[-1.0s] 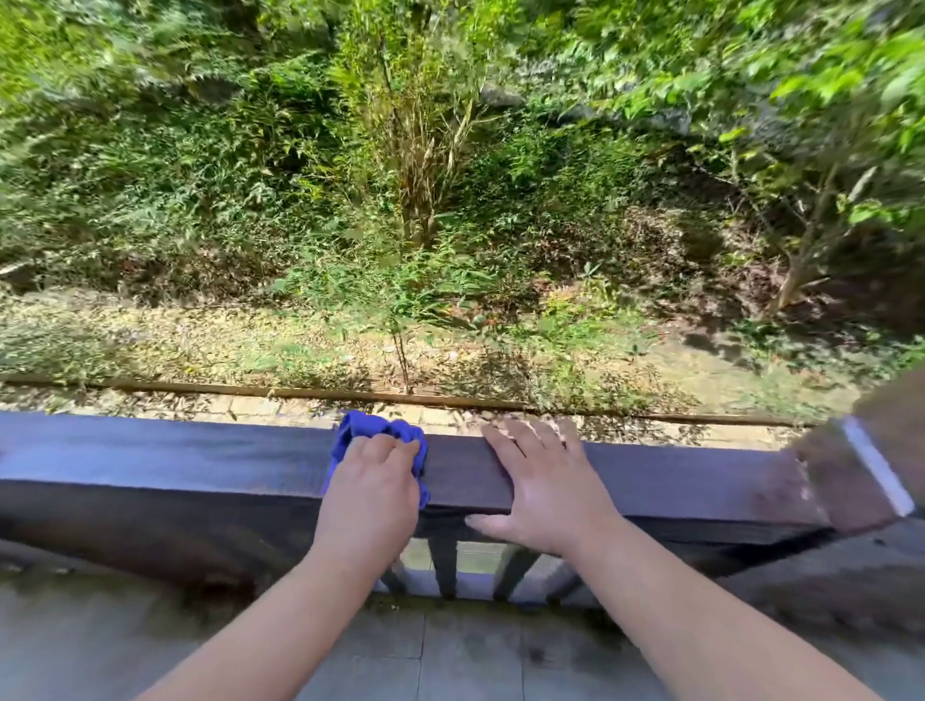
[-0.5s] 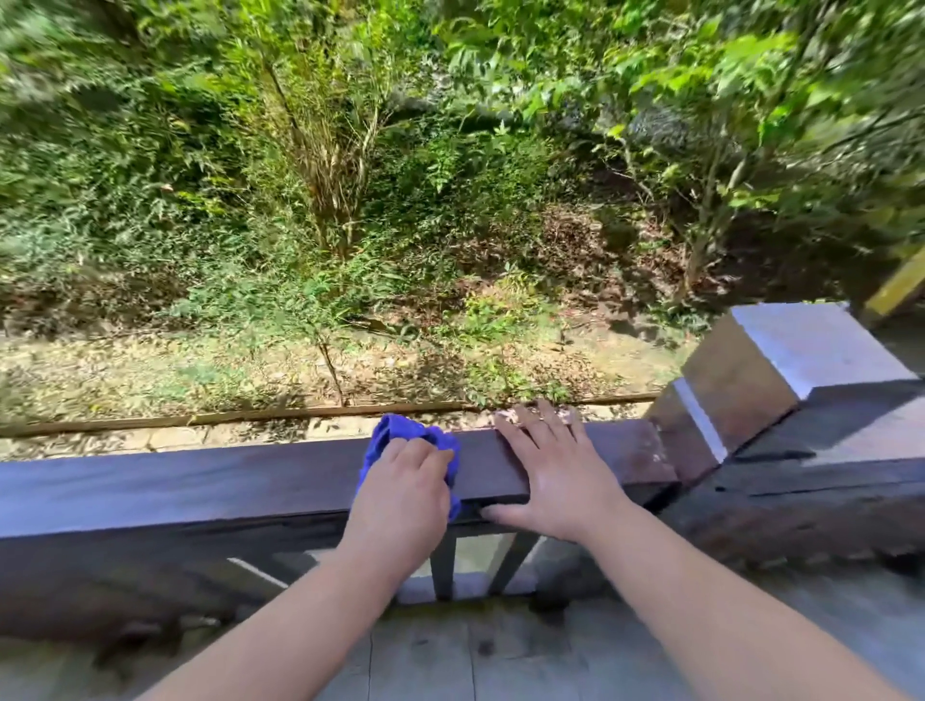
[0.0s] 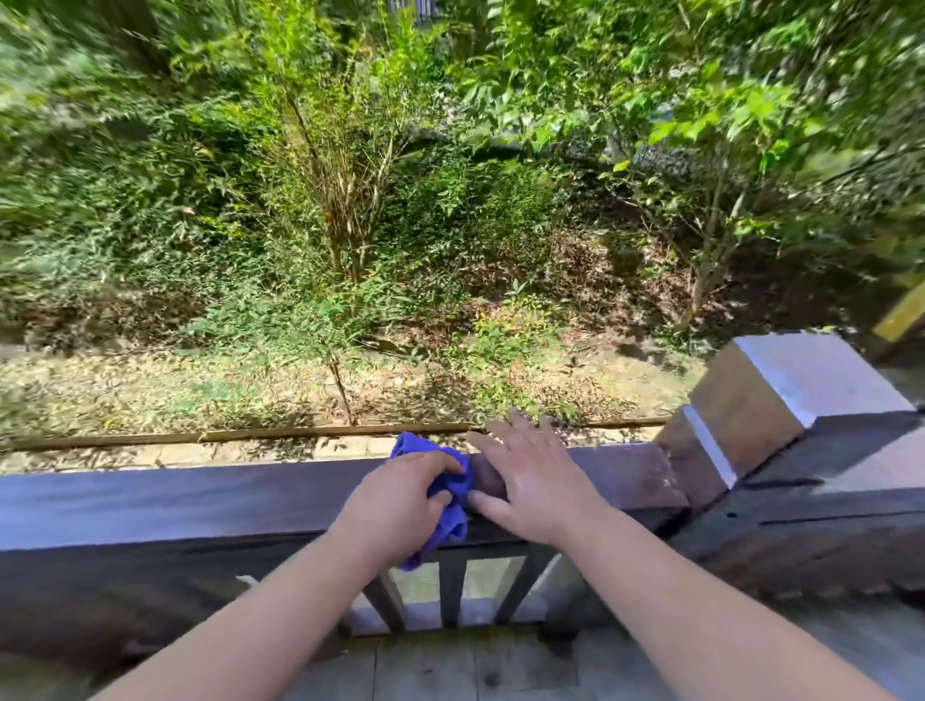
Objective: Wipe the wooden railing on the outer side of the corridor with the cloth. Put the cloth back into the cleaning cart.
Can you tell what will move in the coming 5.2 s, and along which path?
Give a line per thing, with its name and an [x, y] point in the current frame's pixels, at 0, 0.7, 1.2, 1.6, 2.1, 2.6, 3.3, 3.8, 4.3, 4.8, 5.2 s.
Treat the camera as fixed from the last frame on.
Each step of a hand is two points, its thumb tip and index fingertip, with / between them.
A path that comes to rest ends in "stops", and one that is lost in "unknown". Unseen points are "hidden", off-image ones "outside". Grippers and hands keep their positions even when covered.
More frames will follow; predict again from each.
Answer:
blue cleaning cloth: [438, 491] [397, 386] [388, 288] [402, 242] [394, 227] [404, 235] [608, 249] outside hidden hidden hidden
left hand: [445, 489]/[461, 465] [377, 391]/[380, 353] [357, 258]/[325, 259] [338, 132]/[365, 149] [305, 163]/[313, 158] [307, 151]/[309, 154] [630, 184]/[663, 163] outside unknown
right hand: [469, 494]/[471, 431] [435, 378]/[446, 371] [456, 249]/[448, 223] [491, 253]/[478, 232] [488, 169]/[495, 164] [491, 186]/[529, 205] [647, 234]/[665, 228] outside unknown

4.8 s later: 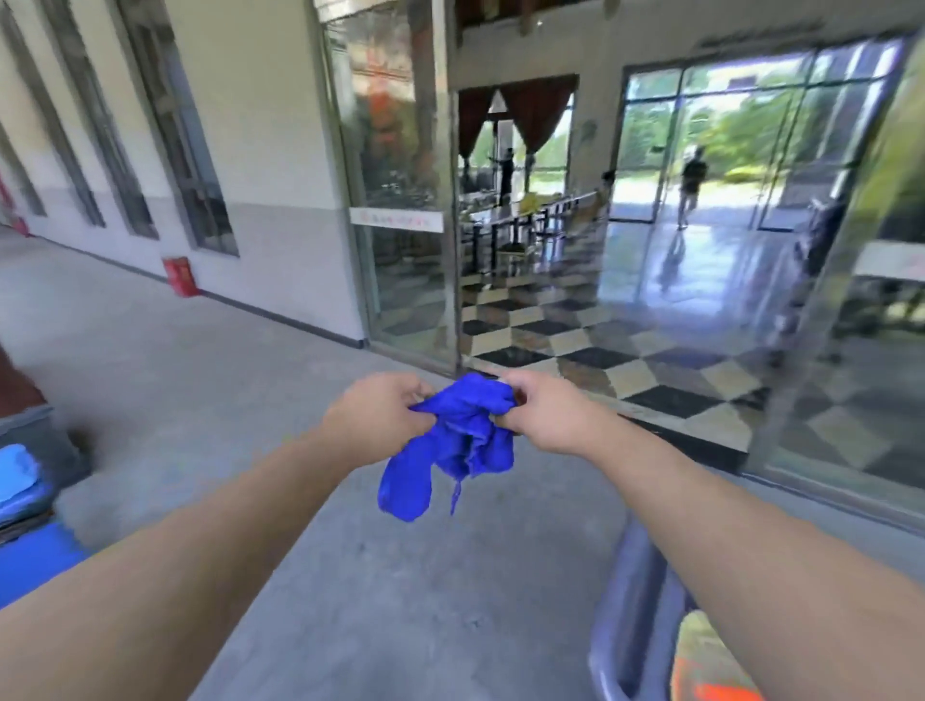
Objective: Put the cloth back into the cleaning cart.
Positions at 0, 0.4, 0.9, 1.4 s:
blue cleaning cloth: [455, 434] [714, 551] outside outside
left hand: [426, 419]/[430, 409] [682, 513]/[696, 503] outside outside
right hand: [501, 421]/[496, 416] [788, 561]/[792, 558] outside outside

